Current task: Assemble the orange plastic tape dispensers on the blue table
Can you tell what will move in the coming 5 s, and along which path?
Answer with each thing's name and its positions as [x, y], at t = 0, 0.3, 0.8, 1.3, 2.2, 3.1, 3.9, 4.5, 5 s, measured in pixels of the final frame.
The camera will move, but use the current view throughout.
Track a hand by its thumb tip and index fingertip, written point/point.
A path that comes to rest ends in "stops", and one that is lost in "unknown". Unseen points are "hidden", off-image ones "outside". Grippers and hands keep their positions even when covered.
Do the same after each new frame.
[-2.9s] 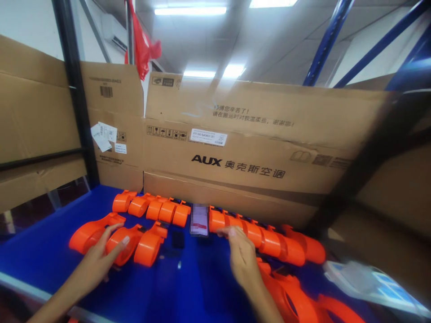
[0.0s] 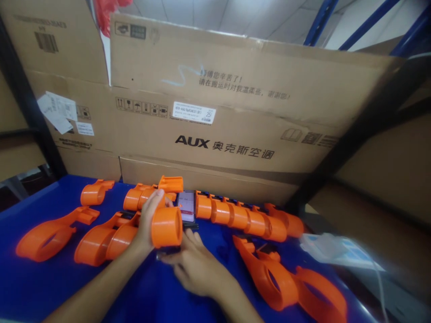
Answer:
orange tape dispenser: [167, 218] [170, 221] [173, 226] [174, 227] [186, 254] [187, 247] [192, 254] [180, 238] [184, 243]
metal cutter blade: [166, 255] [175, 255] hidden hidden [214, 211] [207, 207] [195, 207] [183, 196] [186, 202]
left hand: [163, 189]/[168, 204] [166, 192]/[171, 207] [172, 196]/[174, 207] [172, 197]/[174, 207] [189, 215]/[189, 209] [187, 210]/[187, 208] [192, 217]/[191, 207] [180, 204]/[180, 206] [185, 208]/[183, 206]
right hand: [177, 263]/[160, 259] [195, 253]/[188, 257] [189, 246]/[187, 248] [194, 239]/[192, 240] [215, 213]/[213, 207] [215, 213]/[213, 210] [208, 220]/[204, 206] [203, 235]/[196, 228] [204, 233]/[202, 232]

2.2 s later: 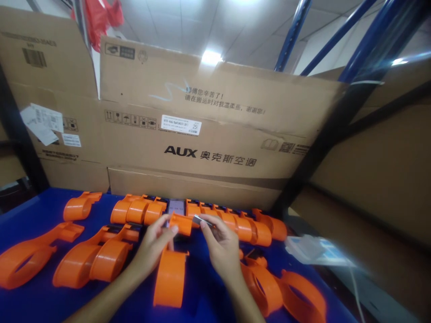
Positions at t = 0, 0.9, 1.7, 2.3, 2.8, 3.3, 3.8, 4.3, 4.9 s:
orange tape dispenser: [172, 266] [174, 258] [179, 264] [167, 249] [171, 254] [177, 266] [179, 271] [177, 273] [176, 276]
metal cutter blade: [201, 220] [194, 216] [183, 217] [171, 206] [175, 211] [178, 217] hidden hidden hidden
black plastic blade cover: hidden hidden hidden hidden [189, 242] [192, 221] [184, 224] stops
left hand: [176, 225]/[178, 218] [175, 219]/[176, 218] [180, 227]/[180, 216] [168, 214]/[168, 216] [172, 218]/[171, 216] [181, 232]/[180, 219] [182, 233]/[182, 219] stops
right hand: [202, 222]/[200, 216] [202, 221]/[200, 218] [195, 228]/[192, 215] [192, 245]/[185, 238] [193, 243]/[191, 242] [196, 228]/[197, 217] [192, 233]/[189, 222] [191, 232]/[189, 221] [210, 232]/[209, 237]

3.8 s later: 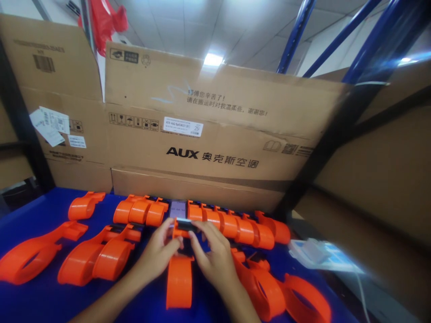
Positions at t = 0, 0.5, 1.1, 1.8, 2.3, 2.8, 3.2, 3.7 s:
small blue plastic clip: hidden hidden hidden hidden [195, 222] [201, 223] [205, 232] [205, 227]
right hand: [194, 234]/[190, 223] [192, 233]/[190, 222] [211, 233]/[210, 238] [219, 279]/[219, 269] [193, 229]/[196, 224] [203, 226]/[205, 222] [202, 229]/[202, 229] [200, 229]/[204, 219]

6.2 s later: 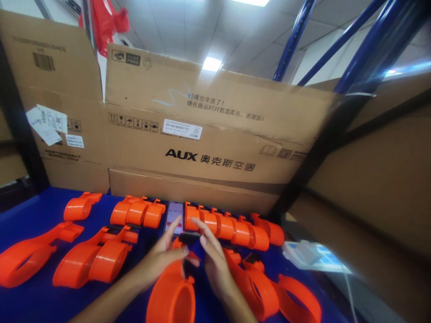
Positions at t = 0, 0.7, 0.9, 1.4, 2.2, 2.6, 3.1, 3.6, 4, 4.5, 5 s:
orange tape dispenser: [172, 287] [172, 283] [165, 272] [165, 276] [167, 286] [178, 276] [190, 264] [189, 257] [174, 235] [175, 232] [173, 231]
small blue plastic clip: hidden [185, 239] [166, 226] [170, 228] [167, 232] [170, 234] [174, 236] [174, 241] hidden hidden hidden
blue plastic side plate: hidden hidden hidden hidden [193, 244] [202, 236] [196, 239] [195, 240] [193, 244] [190, 243] [190, 241]
left hand: [189, 245]/[180, 216] [184, 236]/[187, 228] [164, 216]/[180, 225] [170, 217]/[182, 227] [173, 219]/[185, 216] unknown

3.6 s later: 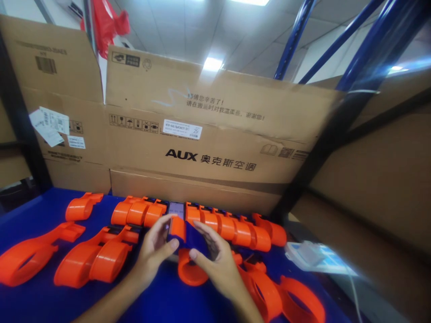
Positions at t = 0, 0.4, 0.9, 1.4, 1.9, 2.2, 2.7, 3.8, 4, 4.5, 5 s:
orange tape dispenser: [189, 257] [174, 235] [175, 232] [172, 230] [195, 252] [186, 248] [184, 253] [199, 265] [200, 265] [198, 267] [208, 271]
black plastic blade cover: hidden hidden hidden hidden [202, 209] [188, 209] [190, 220] [199, 239] [199, 238] [199, 237] hidden
blue plastic side plate: [195, 240] [193, 244] [190, 243] [190, 241] [209, 225] [193, 227] [201, 255] hidden hidden hidden hidden
left hand: [176, 237]/[173, 213] [176, 243]/[175, 215] [181, 237]/[173, 223] [180, 235]/[175, 217] [198, 284]/[196, 229] [194, 268]/[178, 212] [183, 240]/[178, 218] [190, 251]/[188, 245] [192, 256]/[190, 247] [144, 205]/[142, 202] [96, 192]/[87, 190]
right hand: [191, 249]/[194, 222] [186, 257]/[193, 225] [187, 253]/[191, 225] [186, 252]/[194, 223] [216, 228]/[202, 225] [210, 233]/[207, 216] [185, 278]/[188, 231] [204, 285]/[196, 249] [206, 285]/[197, 249] [206, 246]/[204, 242] [195, 261]/[193, 249]

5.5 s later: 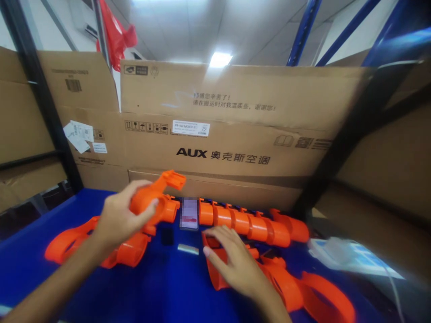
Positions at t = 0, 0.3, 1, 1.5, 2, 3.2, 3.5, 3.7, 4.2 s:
orange tape dispenser: [152, 199] [206, 254] [181, 244] [173, 234] [179, 241] [181, 245] [181, 246] [173, 245] [175, 254]
metal cutter blade: [188, 249] [188, 249] [188, 249] [188, 249] hidden hidden hidden hidden [219, 231]
left hand: [155, 201]/[151, 184] [202, 270]/[208, 240] [185, 213]/[187, 215] [171, 206]/[171, 212] [181, 212]/[180, 213] [182, 215]/[183, 216] [182, 215]/[183, 216] [175, 210]/[177, 219] [178, 216]/[179, 223]
right hand: [208, 246]/[206, 233] [229, 220]/[223, 212] [246, 226]/[230, 208] [195, 242]/[194, 230] [199, 259]/[188, 251] unknown

